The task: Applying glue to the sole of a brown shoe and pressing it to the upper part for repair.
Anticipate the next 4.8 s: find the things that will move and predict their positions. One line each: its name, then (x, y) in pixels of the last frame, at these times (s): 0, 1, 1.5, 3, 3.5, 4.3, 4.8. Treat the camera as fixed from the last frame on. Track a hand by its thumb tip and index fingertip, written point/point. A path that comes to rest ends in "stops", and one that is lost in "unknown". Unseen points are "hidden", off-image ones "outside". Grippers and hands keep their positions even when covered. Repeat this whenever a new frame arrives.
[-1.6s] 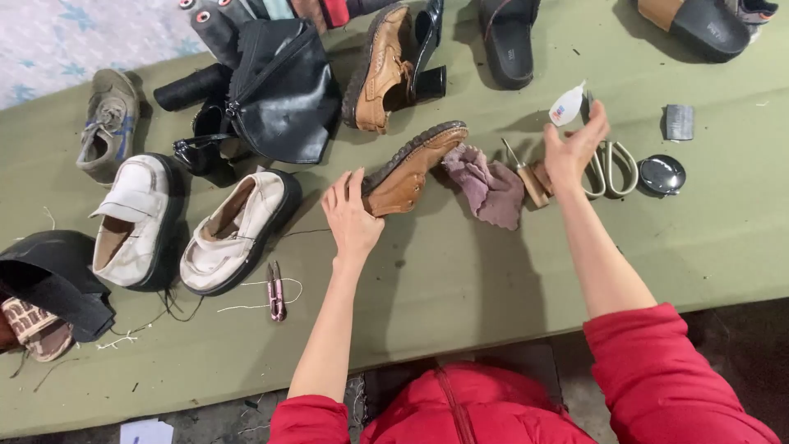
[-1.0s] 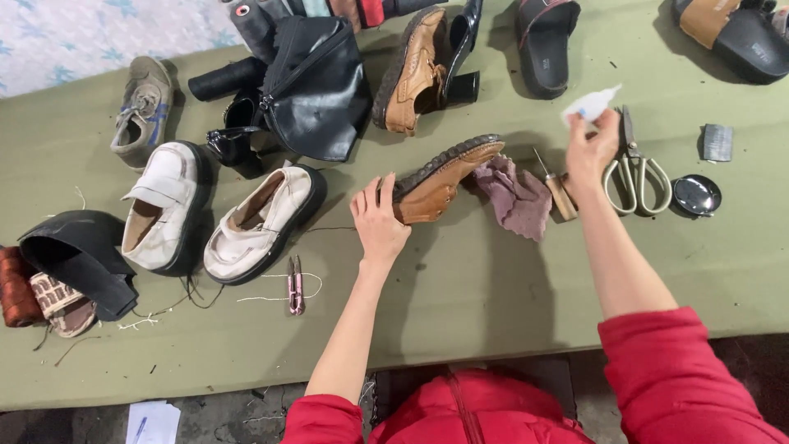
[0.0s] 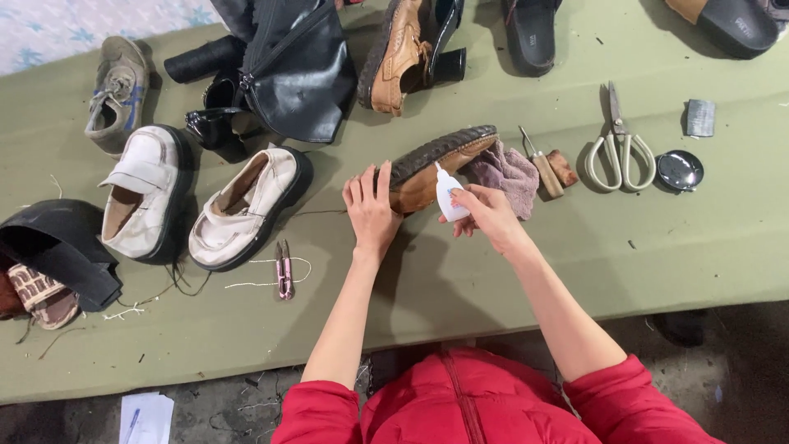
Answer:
small white glue bottle: (450, 195) (456, 189) (466, 181) (490, 166) stops
right hand: (452, 192)/(450, 202) (458, 184)/(456, 196) (468, 177)/(467, 189) (492, 165)/(493, 179) (491, 165)/(494, 181) (484, 167)/(486, 185) (488, 165)/(487, 181)

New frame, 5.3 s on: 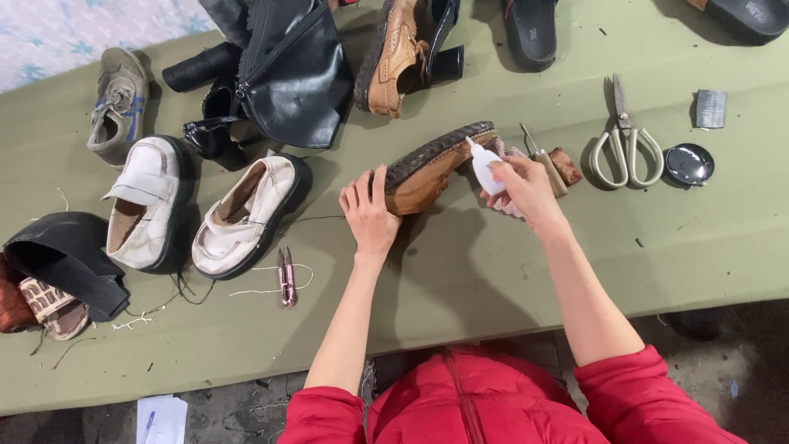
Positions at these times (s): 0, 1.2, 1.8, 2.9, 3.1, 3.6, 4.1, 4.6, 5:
small white glue bottle: (487, 168) (494, 165) (494, 164) (478, 171) (474, 172) (451, 187) stops
right hand: (490, 167)/(491, 181) (498, 164)/(497, 180) (497, 162)/(496, 179) (480, 172)/(475, 177) (477, 173)/(473, 178) (454, 188)/(451, 193) stops

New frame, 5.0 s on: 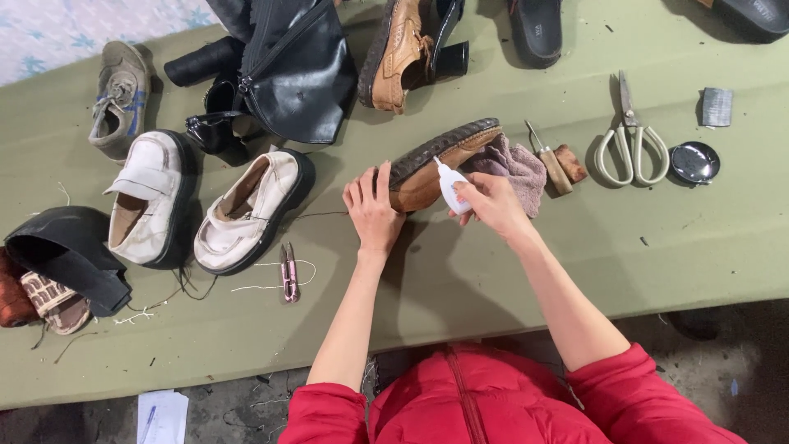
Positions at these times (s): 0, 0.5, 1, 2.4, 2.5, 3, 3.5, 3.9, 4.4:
small white glue bottle: (452, 187) (466, 179) (477, 173) (488, 169) (493, 167) (500, 164) (493, 167) (488, 168) (483, 172)
right hand: (454, 187)/(453, 196) (468, 180)/(464, 185) (481, 173)/(476, 179) (492, 167)/(492, 183) (496, 164)/(494, 179) (504, 160)/(501, 176) (498, 163)/(496, 176) (492, 167)/(490, 182) (487, 170)/(483, 182)

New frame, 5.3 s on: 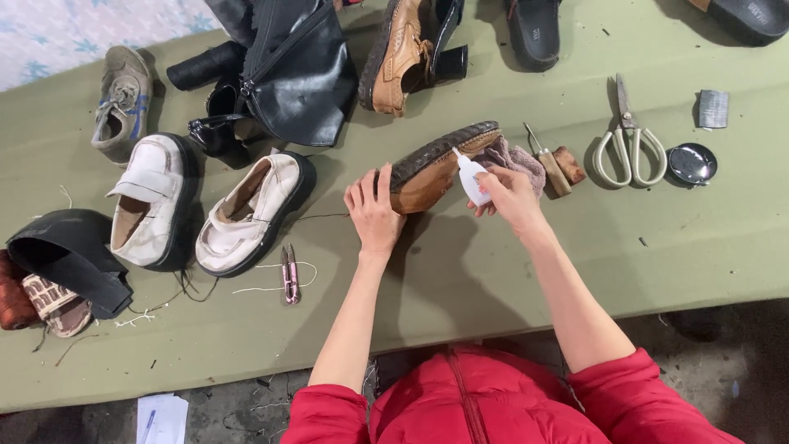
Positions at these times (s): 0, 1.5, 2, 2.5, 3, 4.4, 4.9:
small white glue bottle: (473, 179) (429, 208) (416, 217) (424, 216) (433, 212) (448, 200) (447, 200)
right hand: (478, 176)/(472, 185) (430, 208)/(430, 217) (417, 219)/(418, 228) (426, 216)/(427, 226) (433, 208)/(436, 221) (449, 197)/(453, 210) (449, 197)/(453, 210)

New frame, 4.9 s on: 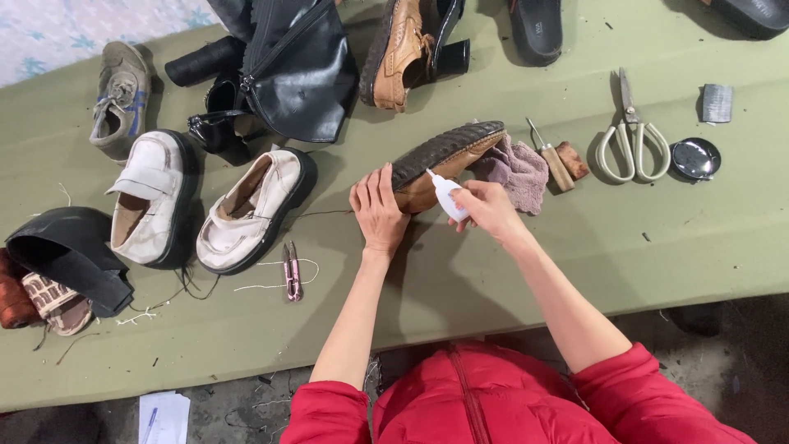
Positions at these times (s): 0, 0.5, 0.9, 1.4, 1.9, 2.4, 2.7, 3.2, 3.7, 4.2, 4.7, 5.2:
small white glue bottle: (449, 197) (456, 191) (463, 187) (482, 177) (497, 168) (507, 162) (506, 161) (500, 163) (488, 172) (479, 176) (473, 180) (457, 190)
right hand: (450, 194)/(456, 207) (460, 188)/(460, 200) (466, 183)/(465, 196) (487, 172)/(485, 184) (502, 163)/(499, 179) (516, 154)/(509, 168) (514, 156)/(508, 165) (508, 158)/(504, 173) (489, 169)/(485, 178) (482, 174)/(477, 182) (477, 178)/(471, 183) (459, 188)/(455, 196)

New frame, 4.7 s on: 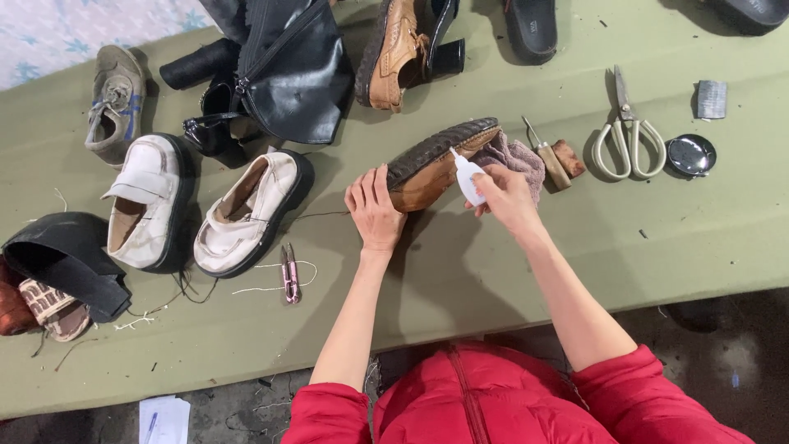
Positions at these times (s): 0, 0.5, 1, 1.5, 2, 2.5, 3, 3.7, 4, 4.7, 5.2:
small white glue bottle: (470, 179) (454, 189) (435, 203) (425, 209) (413, 219) (414, 219) (423, 213) (432, 202) (434, 203) (446, 194) (445, 195)
left hand: (382, 190)/(382, 165) (384, 193)/(382, 166) (384, 196)/(384, 165) (387, 190)/(383, 164) (394, 194)/(376, 169) (393, 194)/(377, 170) (399, 190)/(376, 169) (392, 190)/(377, 166) stops
right hand: (474, 177)/(468, 182) (456, 187)/(452, 196) (438, 203)/(435, 209) (427, 212)/(427, 218) (412, 219)/(413, 224) (415, 219)/(414, 225) (424, 212)/(425, 221) (435, 202)/(433, 210) (435, 202)/(436, 211) (445, 188)/(445, 202) (444, 191)/(444, 203)

